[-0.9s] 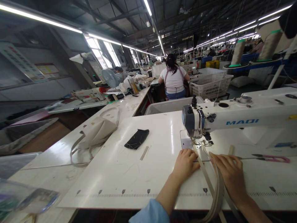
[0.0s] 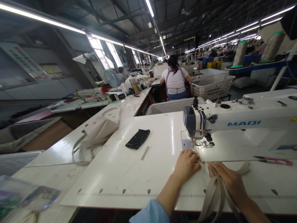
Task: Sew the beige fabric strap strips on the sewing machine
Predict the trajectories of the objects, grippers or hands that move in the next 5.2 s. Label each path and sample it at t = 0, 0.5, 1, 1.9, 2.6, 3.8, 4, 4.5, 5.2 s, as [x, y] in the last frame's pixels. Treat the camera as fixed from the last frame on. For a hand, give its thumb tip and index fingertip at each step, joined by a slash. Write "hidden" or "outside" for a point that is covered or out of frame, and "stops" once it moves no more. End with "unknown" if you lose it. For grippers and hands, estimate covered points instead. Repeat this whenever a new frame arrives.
bunch of beige fabric strap strips: [215, 185] [214, 183] [210, 181] [207, 177] [208, 179] [213, 182] stops
left hand: [201, 165]/[200, 160] [202, 164]/[199, 161] [196, 157]/[198, 151] [195, 156]/[199, 151] [198, 164]/[198, 159] [201, 164]/[199, 160] stops

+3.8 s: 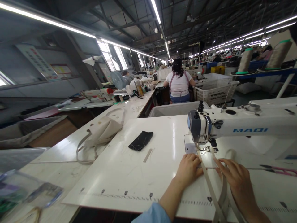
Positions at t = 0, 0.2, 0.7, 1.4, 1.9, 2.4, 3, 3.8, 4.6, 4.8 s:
right hand: [219, 172]/[215, 160] [218, 175]/[214, 162] [216, 177]/[211, 167] [216, 179]/[209, 170] [215, 180]/[208, 171] stops

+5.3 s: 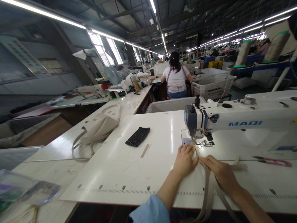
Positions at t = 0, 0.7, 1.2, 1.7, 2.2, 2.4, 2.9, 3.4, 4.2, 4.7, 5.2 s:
bunch of beige fabric strap strips: [208, 177] [206, 176] [205, 174] [211, 176] [213, 177] [213, 177] [215, 179] [216, 180] [214, 181] stops
left hand: [198, 158]/[198, 149] [195, 157]/[199, 151] [196, 160]/[199, 153] [201, 162]/[199, 156] stops
right hand: [204, 166]/[199, 160] [203, 163]/[198, 158] [201, 161]/[197, 156] [217, 169]/[213, 161] [213, 165]/[209, 157] [215, 165]/[210, 155] [217, 163]/[216, 157] [218, 163]/[215, 155] [213, 168]/[210, 162] [215, 168]/[209, 161] [212, 168]/[207, 159]

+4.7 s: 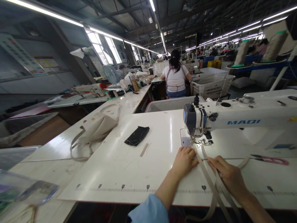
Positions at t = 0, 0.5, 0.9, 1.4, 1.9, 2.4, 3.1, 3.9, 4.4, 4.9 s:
bunch of beige fabric strap strips: [212, 178] [211, 177] [210, 177] [210, 176] [211, 176] [213, 175] [213, 175] [206, 174] [205, 174] [208, 179]
left hand: [199, 160]/[197, 156] [199, 160]/[197, 155] [200, 160]/[198, 156] [199, 160]/[197, 156] [198, 159]/[198, 156] [199, 160]/[197, 157] [197, 158]/[198, 156] [195, 155]/[198, 150] [195, 157]/[197, 150] [196, 159]/[197, 157]
right hand: [213, 166]/[207, 159] [210, 166]/[206, 157] [212, 167]/[205, 159] [214, 169]/[205, 160] [211, 167]/[205, 159] [213, 169]/[204, 159] [212, 169]/[204, 160] [205, 162]/[196, 155] [199, 159]/[196, 152] [206, 174]/[200, 167]

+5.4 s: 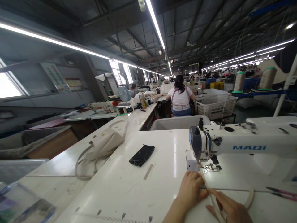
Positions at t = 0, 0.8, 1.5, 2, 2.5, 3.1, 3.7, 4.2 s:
bunch of beige fabric strap strips: [213, 201] [211, 196] [212, 197] [218, 205] [221, 213] [229, 209] [227, 212] [228, 213]
left hand: [207, 194]/[206, 185] [206, 189]/[204, 186] [206, 190]/[205, 187] [208, 190]/[206, 186] [210, 190]/[208, 186] stops

